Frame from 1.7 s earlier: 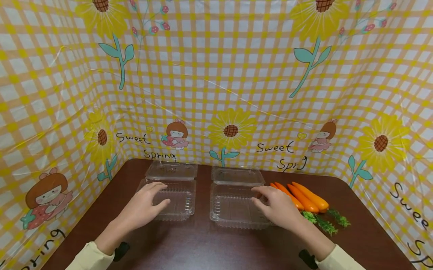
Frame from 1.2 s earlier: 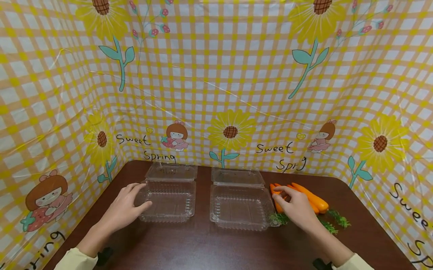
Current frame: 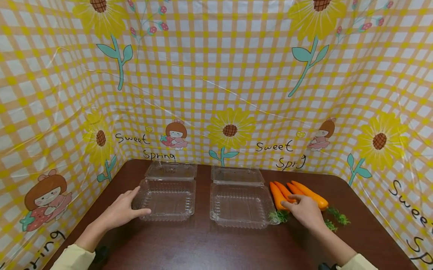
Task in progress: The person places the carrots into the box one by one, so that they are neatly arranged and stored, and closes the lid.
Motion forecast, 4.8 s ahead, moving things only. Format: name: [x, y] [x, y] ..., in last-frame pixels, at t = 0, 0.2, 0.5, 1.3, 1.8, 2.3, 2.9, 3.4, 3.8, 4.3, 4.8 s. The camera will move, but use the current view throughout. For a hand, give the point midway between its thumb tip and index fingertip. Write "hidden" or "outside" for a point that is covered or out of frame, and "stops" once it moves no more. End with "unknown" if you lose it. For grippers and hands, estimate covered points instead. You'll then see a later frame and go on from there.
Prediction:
orange carrot with green top: [278, 197] [278, 198] [278, 198] [276, 196] [278, 184] [271, 171] [241, 165] [205, 168] [186, 175] [172, 183] [170, 192]
right hand: [295, 198] [294, 201] [293, 210] [294, 210] [294, 195] [288, 180] [261, 172] [227, 173] [208, 178] [194, 185] [194, 192]

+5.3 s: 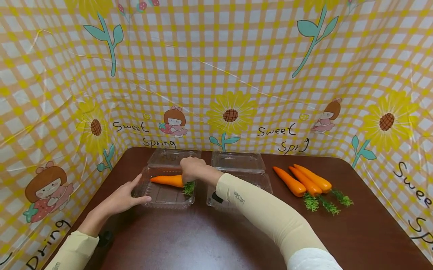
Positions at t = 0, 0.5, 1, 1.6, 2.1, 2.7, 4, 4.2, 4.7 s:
orange carrot with green top: [291, 183] [291, 183] [291, 183] [291, 183] [292, 184] [291, 184] [255, 159] [243, 158] [210, 163]
right hand: [197, 178] [220, 170] [264, 168] [298, 175] [305, 188] [309, 193] [273, 163] [261, 162] [231, 166]

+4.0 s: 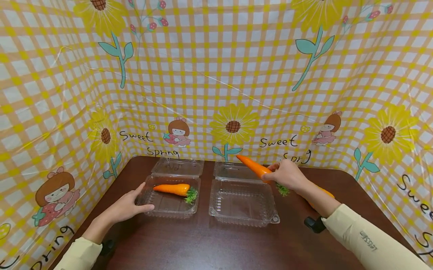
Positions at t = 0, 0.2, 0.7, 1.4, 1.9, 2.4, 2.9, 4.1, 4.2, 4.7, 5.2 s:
orange carrot with green top: [256, 168] [245, 167] [212, 171] [175, 189] [169, 199] [169, 201] stops
left hand: [162, 192] [162, 192] [162, 191] [162, 191] [163, 191] [163, 191] [163, 186] [166, 171] [166, 171] [164, 165] [159, 156]
right hand: [275, 173] [263, 171] [232, 175] [197, 189] [193, 198] [194, 201] [200, 180] [210, 177] [210, 175] [210, 171] [211, 164]

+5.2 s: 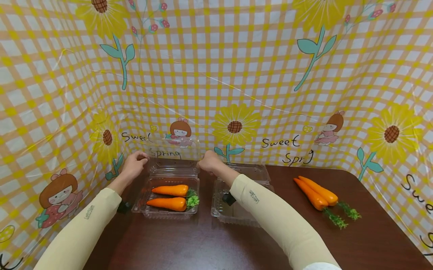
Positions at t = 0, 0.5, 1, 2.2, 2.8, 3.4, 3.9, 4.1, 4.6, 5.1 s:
left hand: [161, 157] [156, 158] [148, 171] [149, 203] [152, 206] [152, 204] stops
right hand: [213, 165] [209, 163] [205, 175] [211, 205] [208, 209] [206, 209] [206, 207] [206, 207] [206, 206] [207, 203]

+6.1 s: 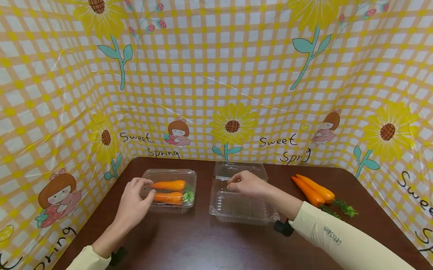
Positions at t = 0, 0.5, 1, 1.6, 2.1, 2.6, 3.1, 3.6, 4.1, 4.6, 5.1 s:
orange carrot with green top: [310, 193] [310, 193] [310, 193] [310, 193] [310, 193] [310, 193] [308, 194] [307, 193] [301, 188] [284, 176] [261, 178]
left hand: [168, 186] [212, 191] [229, 197] [231, 196] [233, 197] stops
right hand: [239, 185] [265, 185] [277, 185] [295, 186] [315, 187] [323, 190] [325, 198] [324, 201] [321, 194] [304, 183] [283, 183]

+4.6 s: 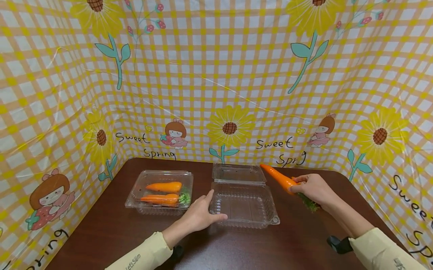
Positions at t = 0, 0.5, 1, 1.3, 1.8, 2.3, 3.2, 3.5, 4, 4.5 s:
orange carrot with green top: [281, 178] [259, 180] [243, 191] [238, 194] [238, 197] stops
right hand: [300, 185] [279, 185] [265, 191] [260, 193] [261, 195] [262, 193] [309, 182] [320, 183] [329, 190] [329, 196]

